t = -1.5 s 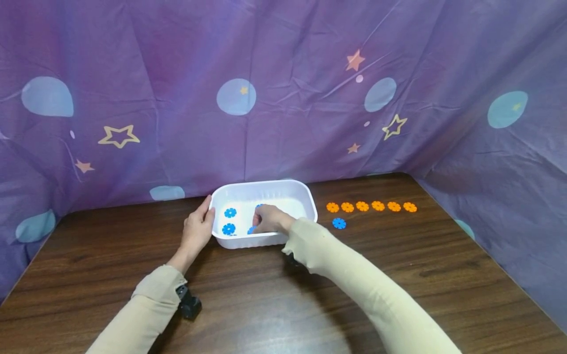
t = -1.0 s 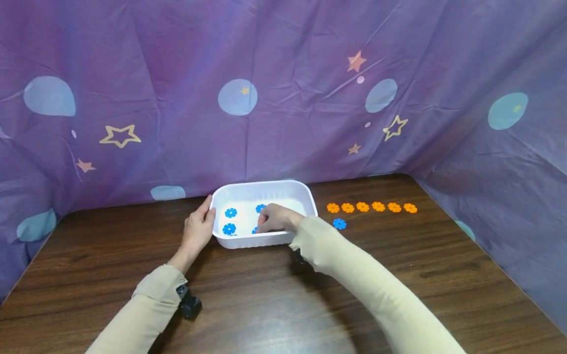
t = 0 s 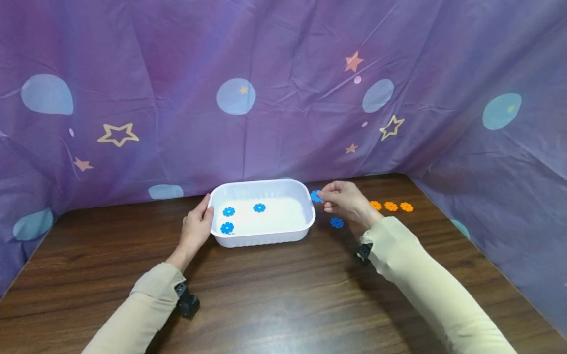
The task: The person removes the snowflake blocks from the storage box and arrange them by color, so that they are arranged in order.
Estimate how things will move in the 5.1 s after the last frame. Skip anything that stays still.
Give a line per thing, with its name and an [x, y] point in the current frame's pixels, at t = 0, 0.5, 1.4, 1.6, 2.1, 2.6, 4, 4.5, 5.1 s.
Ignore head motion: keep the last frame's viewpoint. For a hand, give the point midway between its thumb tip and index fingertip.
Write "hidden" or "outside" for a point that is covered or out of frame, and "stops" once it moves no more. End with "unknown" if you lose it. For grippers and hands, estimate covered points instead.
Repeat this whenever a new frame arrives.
blue snowflake block: [316, 197] [353, 217] [352, 222] stops
right hand: [328, 195] [362, 212] [359, 219] [359, 217] [323, 193] [278, 198] [271, 210] stops

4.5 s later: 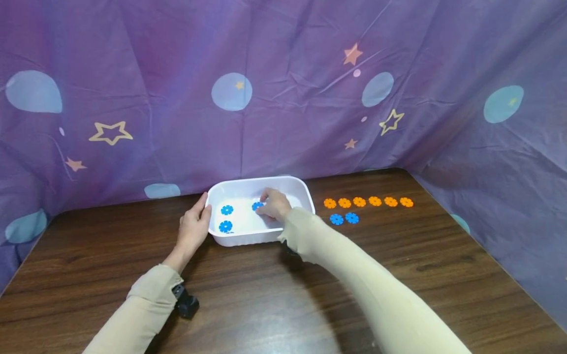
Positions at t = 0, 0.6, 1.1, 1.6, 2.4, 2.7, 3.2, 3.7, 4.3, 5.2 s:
blue snowflake block: [258, 206] [257, 207] [257, 202] [264, 197] [343, 189] [368, 209] [366, 216] stops
right hand: [269, 207] [271, 209] [271, 204] [276, 196] [353, 187] [375, 206] [376, 214] [375, 210] [300, 193] [238, 226]

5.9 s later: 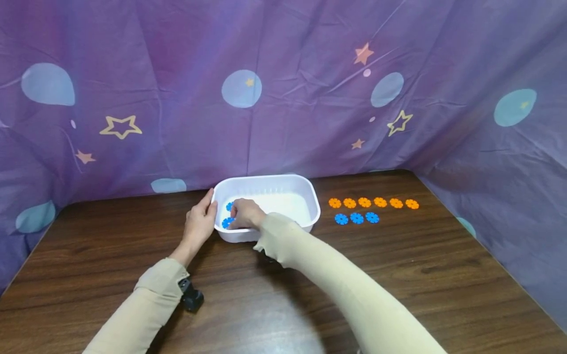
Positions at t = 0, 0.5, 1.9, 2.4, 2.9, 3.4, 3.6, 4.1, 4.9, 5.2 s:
blue snowflake block: [228, 223] [227, 222] [257, 197] [319, 190] [385, 207] [387, 214] stops
right hand: [241, 222] [240, 222] [271, 197] [331, 189] [394, 207] [396, 215] [398, 216] [398, 214] [272, 203] [254, 219]

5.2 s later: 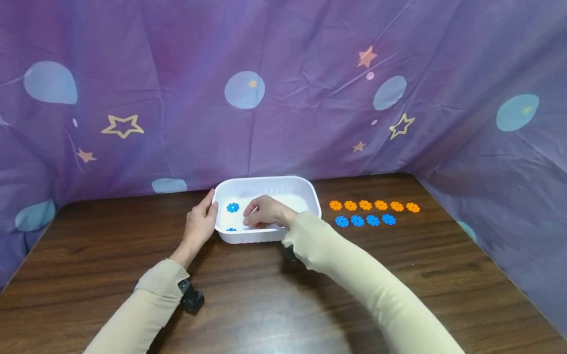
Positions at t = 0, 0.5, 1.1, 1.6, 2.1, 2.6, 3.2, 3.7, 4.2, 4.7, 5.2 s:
blue snowflake block: [231, 230] [231, 230] [231, 230] [229, 229] [229, 229] [229, 229] [228, 227] [240, 213] [279, 192] [349, 190] [402, 211]
right hand: [254, 220] [247, 227] [245, 228] [243, 228] [242, 229] [243, 228] [242, 226] [254, 210] [292, 191] [360, 190] [409, 211]

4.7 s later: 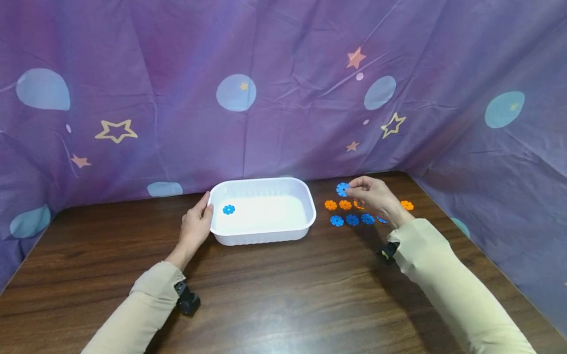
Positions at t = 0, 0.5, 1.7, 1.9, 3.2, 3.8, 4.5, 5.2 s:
blue snowflake block: [343, 189] [396, 209] [398, 217] stops
right hand: [354, 189] [403, 209] [406, 218] [407, 218] [261, 193] [244, 204] [241, 209] [240, 211]

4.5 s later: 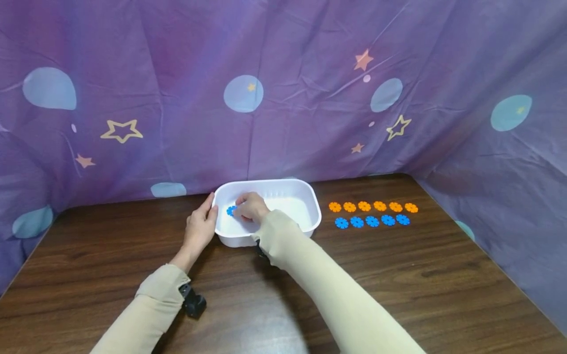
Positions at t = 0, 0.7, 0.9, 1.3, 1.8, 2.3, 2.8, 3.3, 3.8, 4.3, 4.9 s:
blue snowflake block: [232, 210] [233, 211] [232, 212] [231, 212] [230, 214] [233, 206] [248, 200] [263, 198] [284, 197] [313, 192] [348, 193]
right hand: [245, 210] [244, 213] [244, 213] [244, 212] [242, 212] [244, 204] [259, 199] [273, 196] [295, 194] [323, 190] [357, 191]

